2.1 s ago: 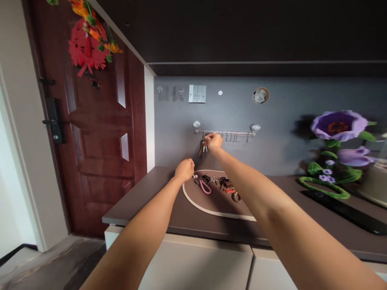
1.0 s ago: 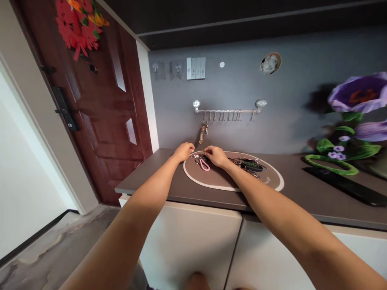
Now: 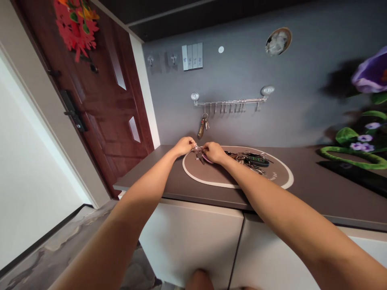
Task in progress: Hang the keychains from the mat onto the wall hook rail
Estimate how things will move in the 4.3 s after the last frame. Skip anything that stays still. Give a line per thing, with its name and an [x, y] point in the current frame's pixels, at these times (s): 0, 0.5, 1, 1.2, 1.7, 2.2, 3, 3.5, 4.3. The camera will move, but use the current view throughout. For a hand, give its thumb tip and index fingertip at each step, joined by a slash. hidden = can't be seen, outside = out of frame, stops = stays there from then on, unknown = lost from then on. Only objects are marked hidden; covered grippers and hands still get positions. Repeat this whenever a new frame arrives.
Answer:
keychain with pink loop: [199, 152] [199, 148] [198, 142] [198, 143] [201, 143] [207, 142] [212, 128] [210, 123] [208, 127]
left hand: [195, 145]/[195, 147] [196, 135]/[195, 137] [196, 131]/[195, 133] [194, 130]/[194, 132] [194, 131]/[193, 133] [203, 138]/[202, 142] [202, 145]/[204, 148] stops
right hand: [205, 150]/[202, 151] [204, 144]/[201, 143] [198, 143]/[198, 142] [199, 142]/[198, 141] [204, 135]/[202, 136] [211, 130]/[210, 132] [218, 115]/[216, 117] [216, 110]/[214, 112] [218, 122]/[217, 119]

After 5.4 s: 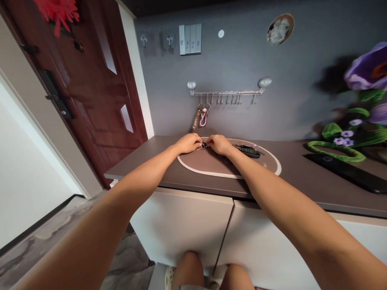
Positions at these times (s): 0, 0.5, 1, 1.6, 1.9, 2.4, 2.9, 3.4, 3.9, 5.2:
small ring of metal keys: [204, 145] [203, 144] [202, 138] [202, 138] [203, 137] [207, 133] [212, 110] stops
left hand: [201, 144]/[202, 146] [201, 137]/[201, 140] [199, 132]/[200, 134] [201, 131]/[201, 133] [202, 132]/[202, 134] [200, 136]/[203, 135] [200, 137]/[203, 136] [200, 137]/[202, 137] [198, 135]/[201, 136] [201, 142]/[203, 144]
right hand: [210, 144]/[206, 144] [208, 143]/[205, 142] [205, 136]/[203, 134] [203, 133]/[204, 134] [205, 132]/[206, 134] [209, 127]/[211, 130] [218, 106]/[217, 106] [215, 104]/[215, 103] [217, 110]/[215, 107] [211, 143]/[208, 144]

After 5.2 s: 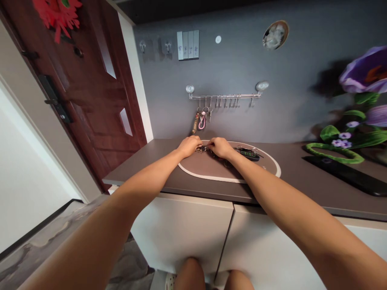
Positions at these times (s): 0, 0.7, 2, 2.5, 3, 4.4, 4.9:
bunch of black-headed keys: [204, 148] [202, 144] [216, 120] [217, 112] stops
left hand: [200, 145]/[202, 147] [199, 137]/[200, 142] [202, 140]/[203, 143] [202, 141]/[203, 144] unknown
right hand: [210, 146]/[207, 147] [205, 140]/[203, 139] [219, 115]/[217, 116] [221, 105]/[219, 106] [220, 110]/[218, 111] [213, 141]/[209, 142] [211, 144]/[207, 144]

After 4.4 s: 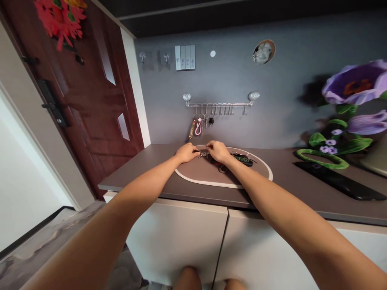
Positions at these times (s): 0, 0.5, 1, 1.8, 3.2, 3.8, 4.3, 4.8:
key ring with black-headed keys: [204, 152] [203, 152] [200, 149] [200, 144] [212, 135] [218, 118] stops
left hand: [200, 153]/[199, 151] [197, 150]/[196, 154] [198, 144]/[198, 150] [199, 139]/[200, 143] [209, 133]/[211, 139] [205, 145]/[205, 148] stops
right hand: [208, 147]/[205, 147] [206, 149]/[203, 149] [203, 150]/[202, 149] [203, 144]/[203, 145] [214, 130]/[215, 133] [221, 113]/[220, 114] [219, 113]/[216, 114] [219, 117]/[217, 119]

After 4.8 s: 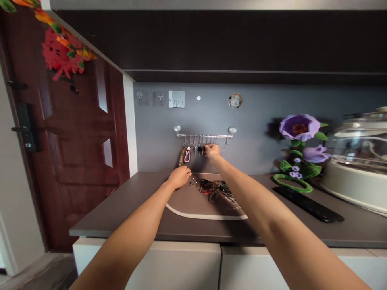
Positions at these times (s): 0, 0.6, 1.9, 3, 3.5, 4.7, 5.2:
bunch of silver keys: [193, 182] [193, 182] [196, 181] [196, 176] [201, 170] [206, 149] [207, 150]
left hand: [191, 173]/[191, 176] [192, 176]/[194, 175] [195, 176]/[194, 179] [197, 169]/[197, 170] [197, 168]/[198, 170] [195, 177]/[197, 181] [195, 176]/[196, 181]
right hand: [205, 146]/[203, 148] [203, 168]/[200, 168] [197, 178]/[197, 178] [198, 171]/[198, 173] [203, 166]/[204, 168] [208, 143]/[208, 144] [209, 148]/[209, 148]

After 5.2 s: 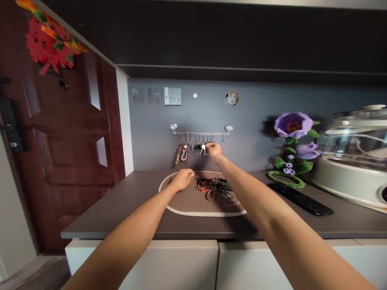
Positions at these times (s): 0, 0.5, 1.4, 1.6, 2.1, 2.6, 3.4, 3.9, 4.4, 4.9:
black keychain with brown leather tag: hidden hidden [201, 182] [201, 182] [201, 182] [199, 182] [195, 177] [194, 172] [198, 172] [198, 174]
left hand: [192, 174]/[194, 179] [192, 177]/[194, 178] [197, 175]/[198, 176] [196, 174]/[198, 175] [196, 179]/[198, 178] [196, 179]/[196, 180] [193, 169]/[192, 171] [192, 162]/[192, 164] [196, 163]/[195, 166] [195, 163]/[194, 166]
right hand: [206, 146]/[206, 146] [206, 150]/[206, 147] [211, 163]/[208, 163] [209, 169]/[207, 171] [207, 173]/[204, 174] [206, 173]/[204, 174] [205, 174]/[202, 175] [203, 172]/[200, 173] [198, 176]/[197, 163] [207, 162]/[203, 162]

